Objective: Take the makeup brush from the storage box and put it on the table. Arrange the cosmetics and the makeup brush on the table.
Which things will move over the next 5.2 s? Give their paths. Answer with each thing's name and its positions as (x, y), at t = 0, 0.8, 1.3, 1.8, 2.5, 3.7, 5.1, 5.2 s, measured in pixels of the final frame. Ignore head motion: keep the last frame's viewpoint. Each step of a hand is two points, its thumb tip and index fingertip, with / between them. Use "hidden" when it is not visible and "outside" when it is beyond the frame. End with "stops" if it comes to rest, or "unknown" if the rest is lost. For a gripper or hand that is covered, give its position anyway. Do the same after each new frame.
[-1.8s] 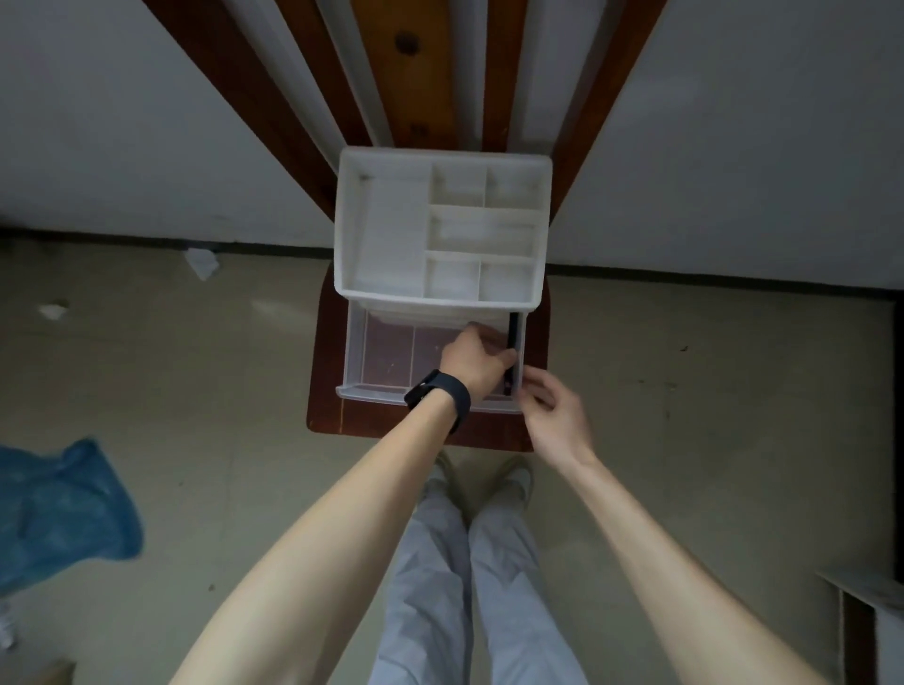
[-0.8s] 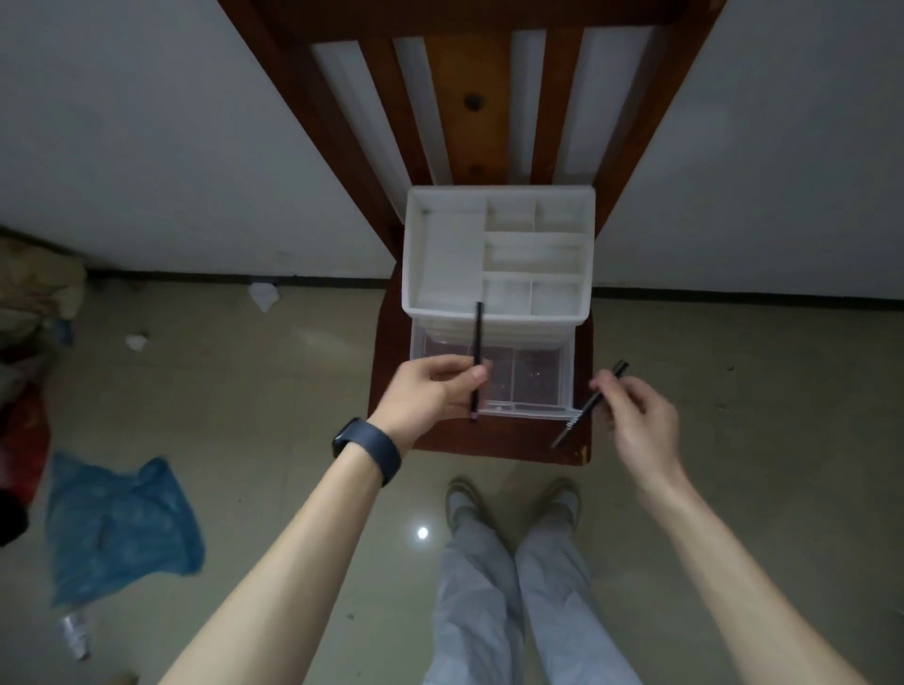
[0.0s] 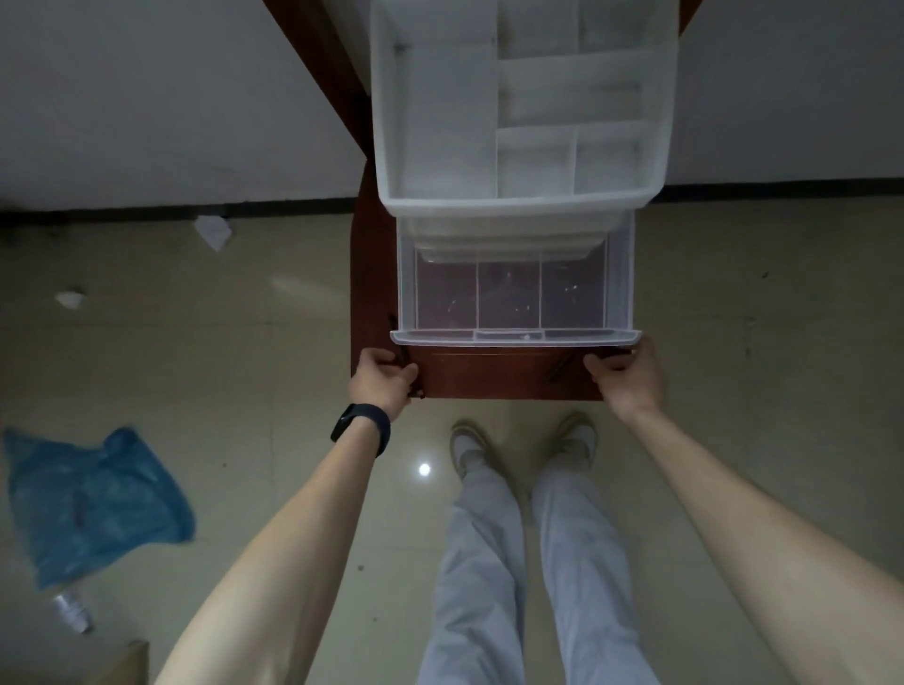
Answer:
clear plastic drawer: (514, 294) (514, 294) (514, 294) (523, 270) (511, 234) (506, 258) hidden hidden
slim black makeup pencil with metallic end: (404, 362) (409, 371) (409, 371) (409, 371) (409, 371) (433, 382) hidden hidden
thicker black makeup pencil: (568, 367) hidden hidden (487, 304) (487, 304) hidden hidden hidden
left hand: (414, 366)/(394, 360) (404, 364)/(387, 350) (384, 266)/(354, 181) (420, 246)/(419, 167) (404, 271)/(419, 170) (432, 410)/(427, 404) unknown
right hand: (586, 356)/(615, 351) (576, 396)/(585, 357) (555, 403)/(559, 359) (512, 352)/(541, 298) (526, 274)/(539, 223) (536, 354)/(534, 344) unknown

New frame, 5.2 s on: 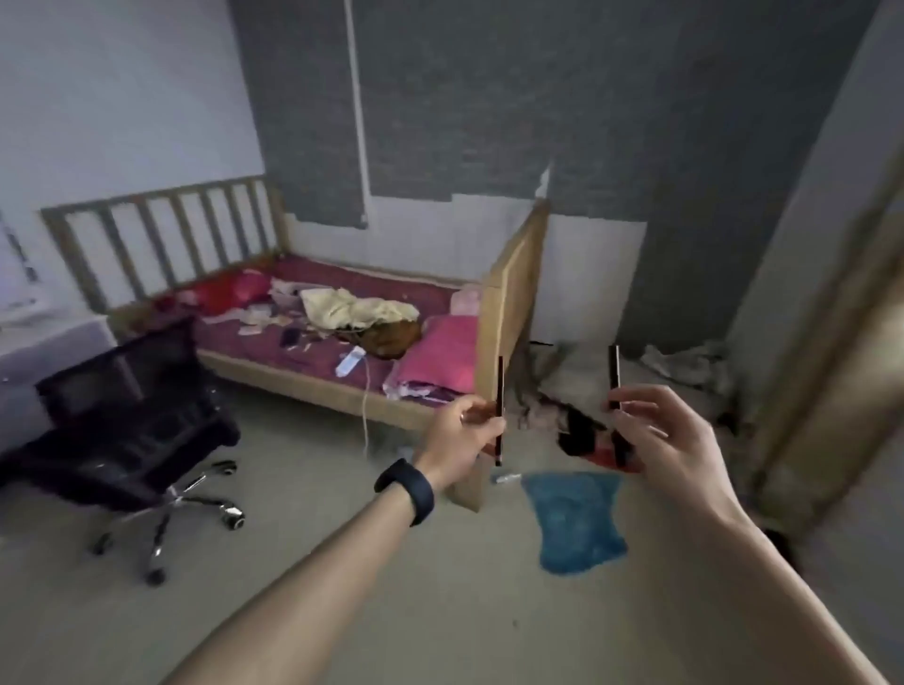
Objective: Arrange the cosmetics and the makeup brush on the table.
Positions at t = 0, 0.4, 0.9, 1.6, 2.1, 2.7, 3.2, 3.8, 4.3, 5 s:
slim black makeup pencil with metallic end: (499, 410) (167, 366) outside outside outside outside outside outside outside outside
thicker black makeup pencil: (617, 404) (282, 342) (112, 291) outside outside outside outside outside outside hidden
left hand: (502, 423)/(499, 415) (174, 374)/(168, 368) outside outside outside outside outside outside outside outside
right hand: (616, 419)/(609, 406) (271, 346)/(258, 336) (107, 289)/(94, 280) outside outside outside outside outside outside outside

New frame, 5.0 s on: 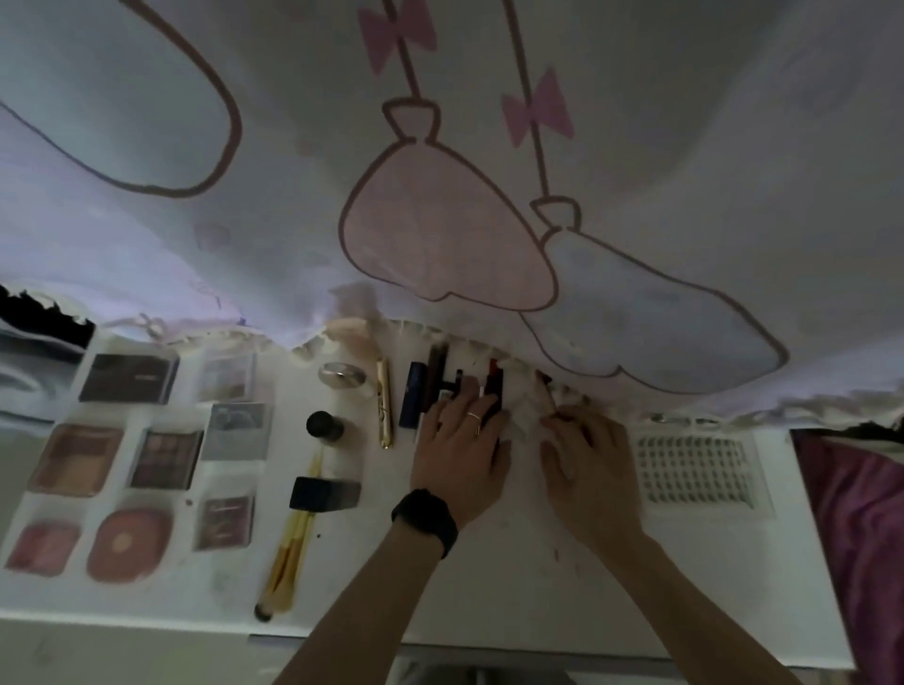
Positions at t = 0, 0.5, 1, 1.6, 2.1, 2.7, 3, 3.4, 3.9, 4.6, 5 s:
slim black makeup pencil with metallic end: (490, 395) (492, 406) (492, 420) (489, 413) (486, 426) stops
clear false eyelash case: (695, 470) (695, 470) (695, 470) (695, 470) (695, 470) (701, 471) (700, 521) (701, 564) (729, 569) (707, 580) (696, 555)
left hand: (501, 440)/(500, 413) (506, 452)/(499, 407) (497, 474)/(498, 428) (501, 467)/(502, 425) (527, 497)/(543, 458) (679, 520)/(670, 453) (688, 593)/(659, 514) (676, 613)/(662, 552) (682, 631)/(678, 569) (675, 625)/(689, 597) (633, 544)/(651, 534)
right hand: (555, 445)/(549, 426) (527, 451)/(532, 418) (541, 476)/(539, 430) (539, 473)/(541, 429) (604, 515)/(608, 478) (723, 591)/(755, 548) (727, 604)/(753, 553) (748, 638)/(730, 562) (720, 617)/(767, 552) (731, 615)/(766, 537) (748, 619)/(773, 555)

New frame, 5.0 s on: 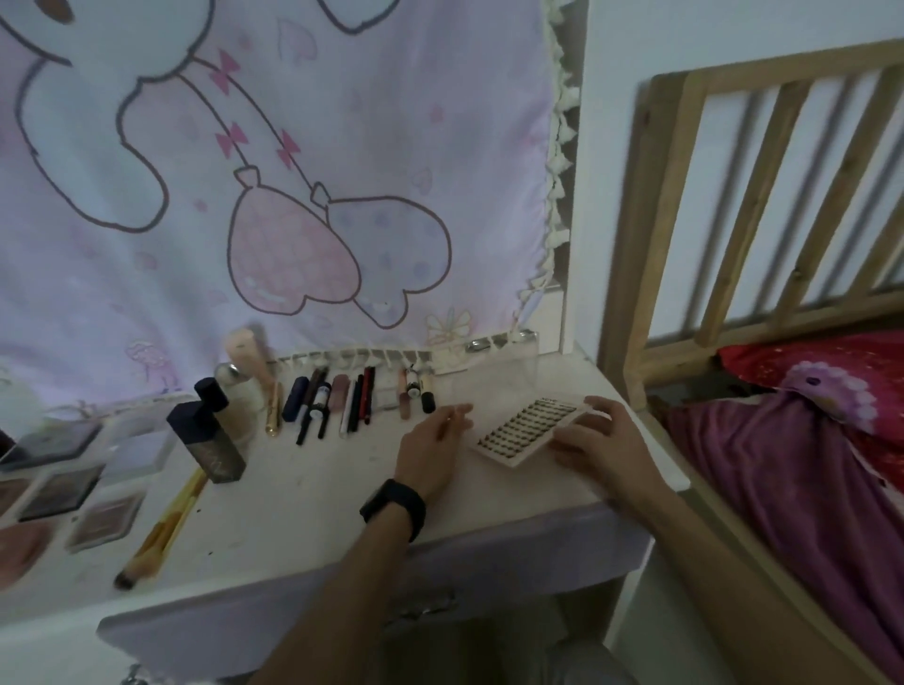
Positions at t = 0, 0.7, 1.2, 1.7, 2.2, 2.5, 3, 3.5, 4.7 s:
clear false eyelash case: (527, 428) (546, 413) (543, 399) stops
cream lip gloss tube: (425, 381) (425, 381) (425, 381) (425, 381) (425, 381) (425, 381) (424, 385) (434, 442) (429, 463)
black lip gloss cap with applicator: (428, 403) (428, 403) (428, 403) (428, 403) (428, 403) (428, 403) (427, 402) (452, 447) (448, 461)
left hand: (458, 411)/(474, 406) (477, 369)/(482, 372) (482, 356)/(480, 356) (483, 358)/(483, 361) (429, 447)/(432, 433) (380, 477)/(369, 448) (380, 477)/(370, 446) (386, 476)/(366, 434) (423, 445)/(433, 466)
right hand: (556, 433)/(576, 403) (578, 433)/(610, 409) (576, 415)/(606, 397) (577, 414)/(606, 396) (573, 439)/(585, 413) (476, 468)/(477, 442) (416, 406)/(448, 402) (461, 447)/(459, 453) (452, 434)/(455, 486)

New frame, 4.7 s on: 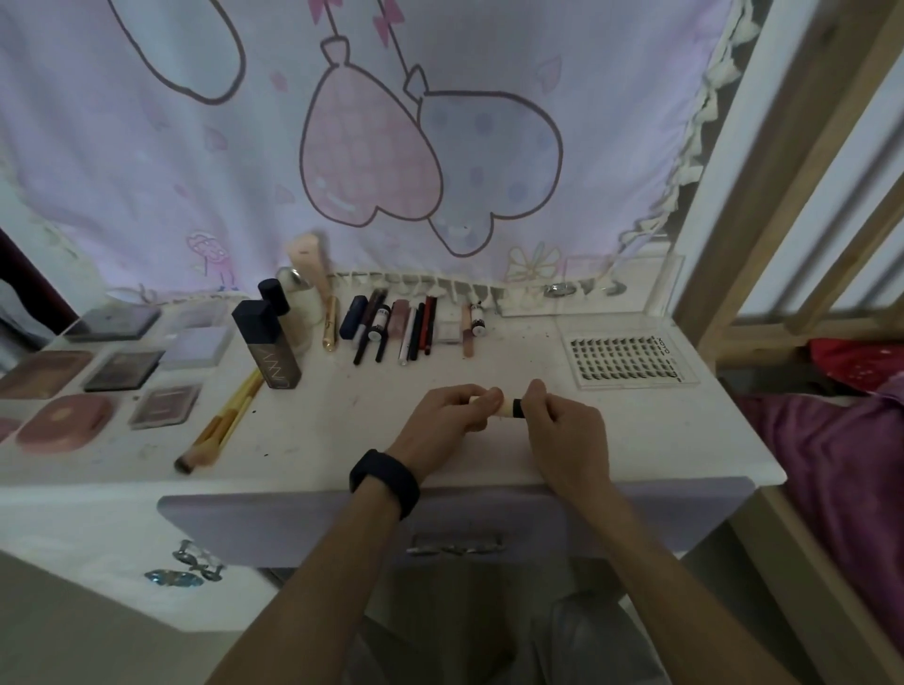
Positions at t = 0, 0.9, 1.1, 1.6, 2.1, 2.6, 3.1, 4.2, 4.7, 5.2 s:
cream lip gloss tube: (494, 407) (491, 393) (488, 393) (488, 390) (488, 390) (489, 391) (484, 387) (454, 356) (592, 365) (591, 385)
black lip gloss cap with applicator: (520, 408) (521, 393) (514, 393) (520, 391) (517, 391) (518, 392) (526, 389) (588, 367) (671, 386) (622, 391)
left hand: (496, 387)/(503, 411) (484, 387)/(487, 382) (476, 384)/(482, 384) (476, 382)/(483, 382) (473, 381)/(480, 382) (472, 380)/(478, 379) (462, 376)/(471, 378) (450, 367)/(448, 361) (609, 373)/(597, 373) (599, 390)/(583, 386)
right hand: (527, 381)/(525, 435) (527, 374)/(518, 411) (517, 387)/(512, 396) (518, 394)/(517, 380) (518, 385)/(522, 365) (522, 368)/(514, 386) (528, 384)/(521, 379) (586, 382)/(590, 371) (665, 394)/(674, 383) (624, 394)/(627, 386)

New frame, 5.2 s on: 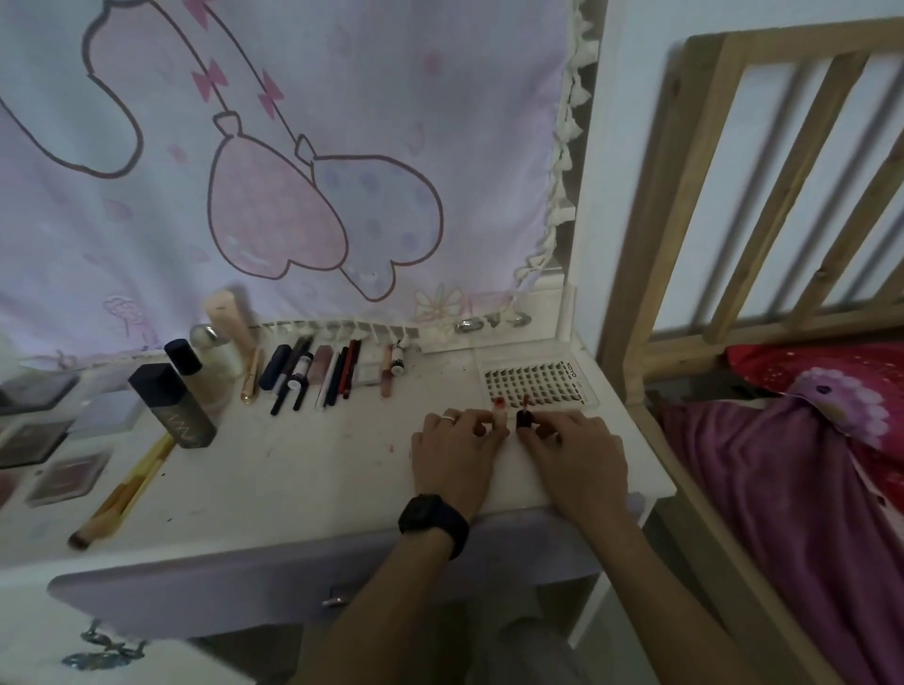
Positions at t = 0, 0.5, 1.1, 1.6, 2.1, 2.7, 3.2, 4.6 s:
small white tube with black bands: (397, 362) (397, 362) (397, 362) (397, 362) (400, 357) (396, 411) (340, 423) (401, 438)
left hand: (502, 420)/(491, 417) (500, 421)/(486, 429) (502, 413)/(489, 433) (406, 413)/(403, 390) (408, 374)/(399, 366) (382, 412)/(371, 419) (339, 433)/(316, 377) (368, 437)/(377, 429)
right hand: (525, 422)/(531, 414) (526, 420)/(528, 423) (525, 422)/(529, 430) (460, 470)/(465, 461) (454, 467)/(459, 452) (455, 471)/(460, 456) (453, 470)/(457, 447) (421, 420)/(406, 451)

